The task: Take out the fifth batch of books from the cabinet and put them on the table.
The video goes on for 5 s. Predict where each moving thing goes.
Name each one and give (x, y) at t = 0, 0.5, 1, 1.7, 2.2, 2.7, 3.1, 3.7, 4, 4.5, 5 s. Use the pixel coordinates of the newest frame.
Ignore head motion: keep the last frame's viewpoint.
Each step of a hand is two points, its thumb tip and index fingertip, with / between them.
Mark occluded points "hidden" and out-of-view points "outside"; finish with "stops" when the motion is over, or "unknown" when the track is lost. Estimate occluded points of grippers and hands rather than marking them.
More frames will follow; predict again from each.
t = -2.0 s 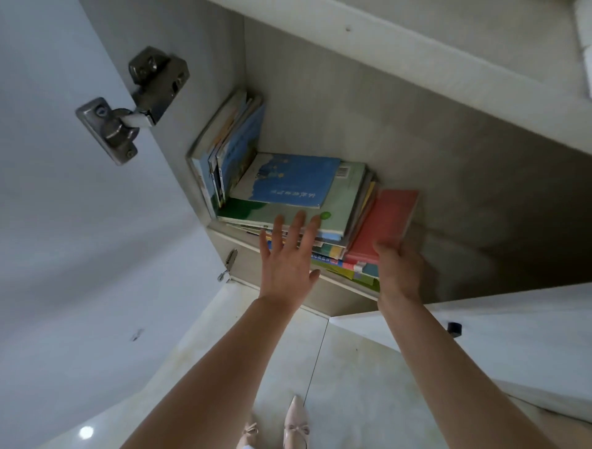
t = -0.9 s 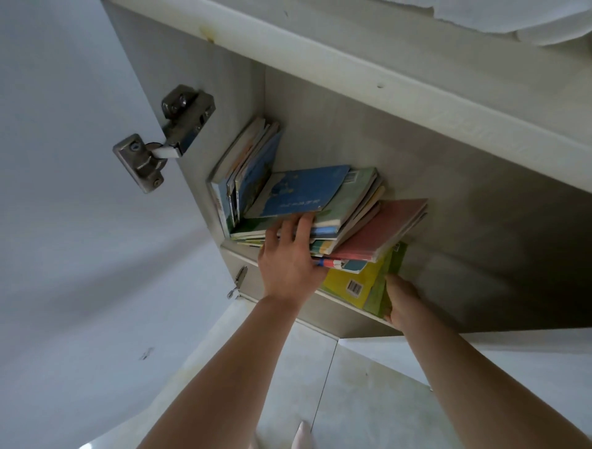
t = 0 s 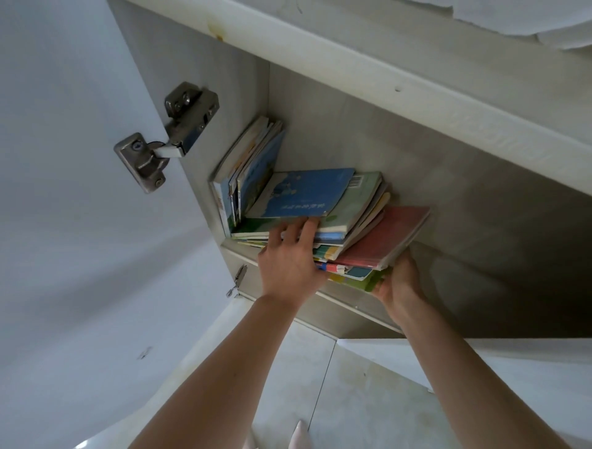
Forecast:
stack of books with green and red covers: (376, 244) (325, 194) (282, 198) (283, 197) (293, 197) (310, 199) (292, 227) (275, 241) (287, 250) (307, 443) hidden
stack of books with The Weekend Bear cover: (302, 200) (287, 176) (259, 163) stops
left hand: (329, 262)/(315, 223) (312, 230)/(275, 196) (282, 250)/(231, 231) (285, 258)/(232, 228) (311, 264)/(271, 229) (308, 249)/(294, 226) (278, 272)/(250, 249) (271, 278)/(251, 262) (275, 287)/(260, 267) outside/(198, 403) unknown
right hand: (393, 238)/(377, 242) (325, 157)/(329, 181) (285, 174)/(287, 185) (287, 178)/(284, 193) (295, 186)/(296, 198) (304, 199)/(310, 206) (324, 217)/(332, 186) (302, 233)/(291, 208) (322, 237)/(315, 208) (368, 375)/(366, 287) unknown

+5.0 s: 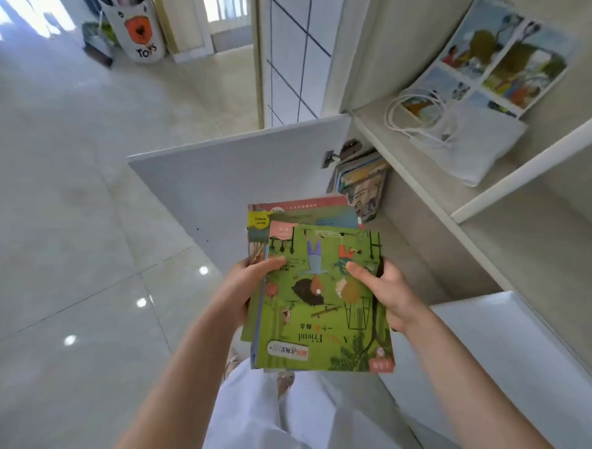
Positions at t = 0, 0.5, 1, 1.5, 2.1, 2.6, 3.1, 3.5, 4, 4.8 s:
stack of books with green and red covers: (319, 287) (141, 384) outside outside outside outside outside outside hidden outside
left hand: (288, 262)/(283, 261) (62, 423)/(51, 413) unknown
right hand: (344, 264)/(351, 254) (108, 366)/(158, 310) outside outside unknown

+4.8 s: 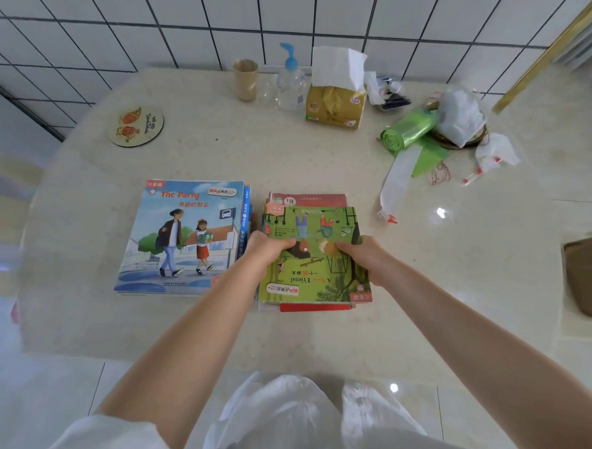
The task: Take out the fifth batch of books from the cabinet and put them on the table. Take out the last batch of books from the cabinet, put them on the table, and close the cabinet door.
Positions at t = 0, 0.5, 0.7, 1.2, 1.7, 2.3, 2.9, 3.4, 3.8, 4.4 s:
left hand: (297, 239)/(272, 239) (289, 257)/(260, 241) (293, 269)/(265, 234) (304, 287)/(296, 255) (367, 343)/(379, 338) outside outside outside unknown
right hand: (336, 242)/(337, 246) (318, 257)/(339, 253) (342, 263)/(348, 245) (361, 291)/(370, 263) (409, 391)/(418, 371) outside outside unknown

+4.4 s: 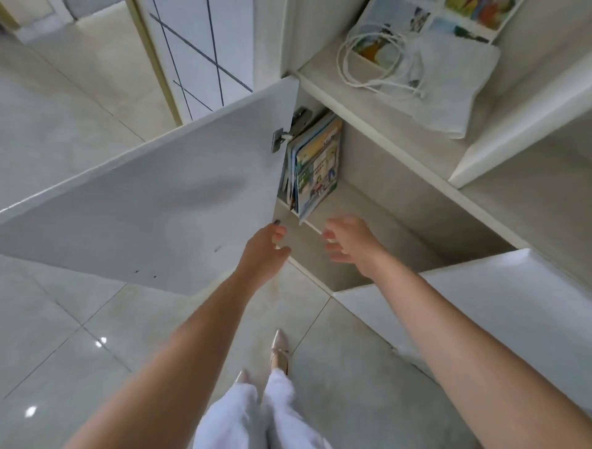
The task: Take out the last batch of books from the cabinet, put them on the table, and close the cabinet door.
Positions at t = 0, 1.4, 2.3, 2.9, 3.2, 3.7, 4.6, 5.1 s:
stack of books with The Weekend Bear cover: (313, 165) (320, 159) (328, 164) (327, 169) (332, 168) (331, 167) (324, 189) (319, 191)
left hand: (285, 247)/(286, 231) (312, 201)/(292, 174) (316, 202)/(294, 172) (300, 203)/(294, 176) (307, 195)/(295, 163) (327, 206)/(309, 170) (307, 216)/(299, 197) (300, 215)/(294, 192)
right hand: (327, 222)/(324, 226) (319, 159)/(317, 170) (335, 181)/(332, 181) (335, 163)/(325, 172) (334, 167)/(330, 173) (327, 169)/(326, 173) (333, 183)/(327, 189) (336, 201)/(340, 171)

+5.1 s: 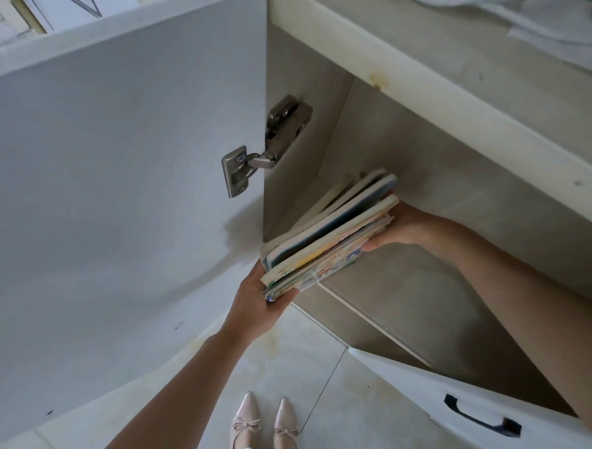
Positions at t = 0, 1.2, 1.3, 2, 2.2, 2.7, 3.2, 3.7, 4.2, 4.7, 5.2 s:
stack of books with The Weekend Bear cover: (328, 236) (299, 329) (298, 371) hidden hidden hidden hidden hidden hidden hidden hidden
left hand: (299, 287)/(287, 247) (256, 338)/(262, 333) (255, 368)/(240, 342) unknown
right hand: (358, 257)/(360, 202) (340, 326)/(331, 281) (355, 384)/(337, 324) unknown

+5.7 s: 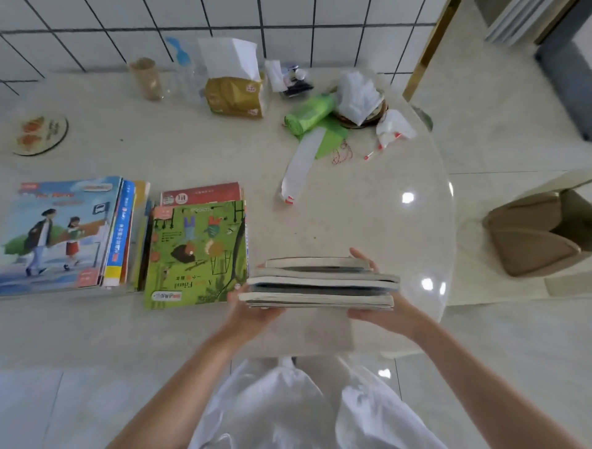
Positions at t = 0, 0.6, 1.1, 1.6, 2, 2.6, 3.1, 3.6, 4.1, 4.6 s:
stack of books with The Weekend Bear cover: (319, 285) (324, 272) (280, 225) (221, 242) (220, 247) (214, 244) (210, 236) stops
left hand: (287, 306)/(285, 283) (287, 301)/(286, 282) (229, 255)/(228, 239) (156, 234)/(156, 233) (159, 240)/(151, 243) (156, 236)/(137, 231) (150, 257)/(123, 227) (176, 248)/(187, 228) (182, 367)/(205, 361) outside
right hand: (351, 316)/(354, 256) (354, 304)/(346, 273) (293, 223)/(296, 204) (213, 222)/(219, 222) (210, 223)/(218, 225) (213, 219)/(221, 221) (226, 220)/(246, 205) (240, 263)/(256, 244) (225, 430)/(249, 408) outside

